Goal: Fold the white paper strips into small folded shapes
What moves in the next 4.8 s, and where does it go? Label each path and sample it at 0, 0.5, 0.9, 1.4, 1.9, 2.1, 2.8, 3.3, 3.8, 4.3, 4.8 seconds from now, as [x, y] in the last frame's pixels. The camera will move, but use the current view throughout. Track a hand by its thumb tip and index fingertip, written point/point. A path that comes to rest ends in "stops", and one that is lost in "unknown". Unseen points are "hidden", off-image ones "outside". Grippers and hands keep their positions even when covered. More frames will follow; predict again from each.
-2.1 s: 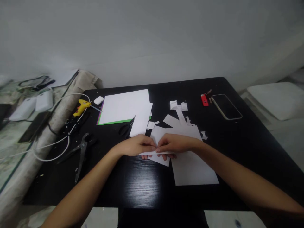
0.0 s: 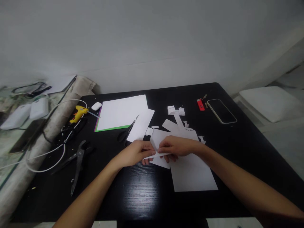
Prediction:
long folded white paper strip: [156, 155] [154, 152] [150, 152] [142, 157] [143, 155] [143, 156] [140, 162] [139, 162] [140, 163] [147, 153] [150, 149]
left hand: [158, 152]/[154, 157] [156, 151]/[152, 155] [156, 147]/[154, 152] [154, 146]/[153, 151] [154, 143]/[152, 149] [154, 144]/[152, 150] stops
right hand: [156, 152]/[166, 160] [157, 150]/[164, 158] [156, 148]/[163, 154] [156, 143]/[163, 149] [157, 136]/[164, 141] [156, 139]/[160, 143] [156, 141]/[160, 144] [157, 142]/[161, 145] [154, 145]/[157, 148] [159, 140]/[162, 141] [159, 141]/[163, 144]

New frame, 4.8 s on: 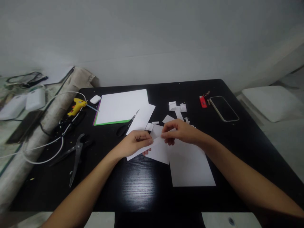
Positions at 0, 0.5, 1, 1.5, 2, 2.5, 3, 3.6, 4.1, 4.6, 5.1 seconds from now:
long folded white paper strip: [150, 144] [155, 157] [156, 153] [155, 138] [157, 139] [157, 140] [156, 139] [156, 141] [156, 141] [160, 143] [158, 140]
left hand: [154, 141]/[152, 146] [157, 153]/[156, 157] [156, 152]/[154, 155] [145, 126]/[142, 127] [153, 132]/[151, 139] [153, 133]/[151, 142] [154, 134]/[152, 141] [150, 131]/[147, 139] [147, 128]/[145, 134] [142, 124]/[140, 131] [145, 128]/[142, 134]
right hand: [159, 137]/[163, 139] [160, 154]/[162, 155] [161, 153]/[162, 154] [156, 138]/[157, 142] [152, 135]/[154, 141] [152, 135]/[154, 141] [150, 135]/[153, 140] [150, 138]/[152, 143] [150, 138]/[152, 142] [152, 138]/[153, 142] [153, 136]/[154, 141]

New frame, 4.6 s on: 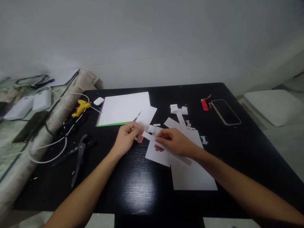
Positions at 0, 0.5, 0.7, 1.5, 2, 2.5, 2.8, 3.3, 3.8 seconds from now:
long folded white paper strip: [161, 146] [160, 143] [157, 139] [152, 139] [152, 138] [153, 138] [154, 138] [154, 139] [150, 137]
left hand: [144, 126]/[142, 133] [147, 130]/[144, 135] [142, 126]/[139, 131] [154, 135]/[152, 140] [144, 127]/[142, 131] [152, 134]/[150, 138] [142, 126]/[141, 130] [152, 132]/[150, 140] [144, 128]/[142, 136]

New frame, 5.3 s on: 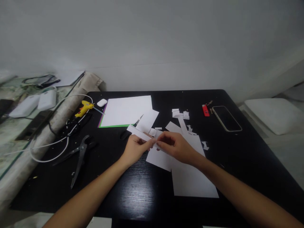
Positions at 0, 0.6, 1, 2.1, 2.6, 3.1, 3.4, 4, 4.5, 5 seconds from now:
long folded white paper strip: [150, 140] [141, 132] [145, 134] [152, 138] [163, 150] [152, 137] [148, 133] [151, 138] [155, 137] [153, 136]
left hand: [155, 139]/[153, 144] [140, 128]/[139, 132] [144, 130]/[143, 134] [136, 125]/[135, 128] [152, 134]/[150, 138] [138, 123]/[135, 130] [138, 122]/[136, 126] [149, 132]/[147, 135] [138, 123]/[137, 126] [138, 122]/[135, 129]
right hand: [156, 143]/[156, 145] [160, 140]/[160, 143] [159, 137]/[159, 139] [157, 142]/[157, 147] [156, 144]/[157, 148] [160, 141]/[160, 145] [161, 139]/[161, 143] [158, 141]/[159, 145] [161, 139]/[161, 143] [161, 139]/[161, 142]

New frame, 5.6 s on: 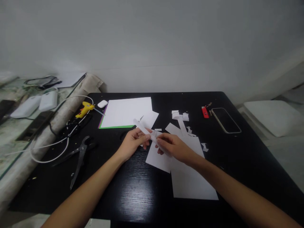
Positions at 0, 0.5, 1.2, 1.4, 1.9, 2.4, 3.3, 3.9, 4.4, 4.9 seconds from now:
long folded white paper strip: [153, 138] [154, 140] [153, 141] [151, 137] [155, 130] [157, 143] [157, 147] [161, 158] [167, 168] [164, 163]
left hand: [151, 135]/[152, 133] [155, 138]/[153, 139] [155, 137]/[152, 141] [148, 132]/[145, 135] [142, 129]/[139, 131] [145, 141]/[146, 138] [142, 143]/[146, 141] [154, 151]/[155, 147] [158, 154]/[155, 151] [153, 142]/[150, 149]
right hand: [156, 141]/[155, 144] [154, 145]/[153, 143] [154, 147]/[157, 146] [157, 142]/[158, 141] [165, 132]/[167, 131] [168, 146]/[169, 143] [170, 151]/[167, 146] [158, 164]/[161, 167] [157, 158]/[158, 165] [157, 157]/[158, 165]

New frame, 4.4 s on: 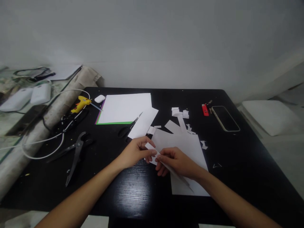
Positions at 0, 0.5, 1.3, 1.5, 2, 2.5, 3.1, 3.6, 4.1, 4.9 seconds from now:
long folded white paper strip: [166, 165] [163, 160] [146, 144] [145, 144] [146, 145] [166, 176] [166, 177] [166, 173] [154, 151] [155, 155]
left hand: [157, 151]/[154, 148] [152, 139]/[148, 146] [149, 138]/[146, 148] [153, 143]/[149, 150] [132, 124]/[128, 137] [158, 150]/[152, 159] [157, 149]/[151, 159] [155, 146]/[149, 156] [142, 132]/[139, 141] [154, 146]/[151, 155]

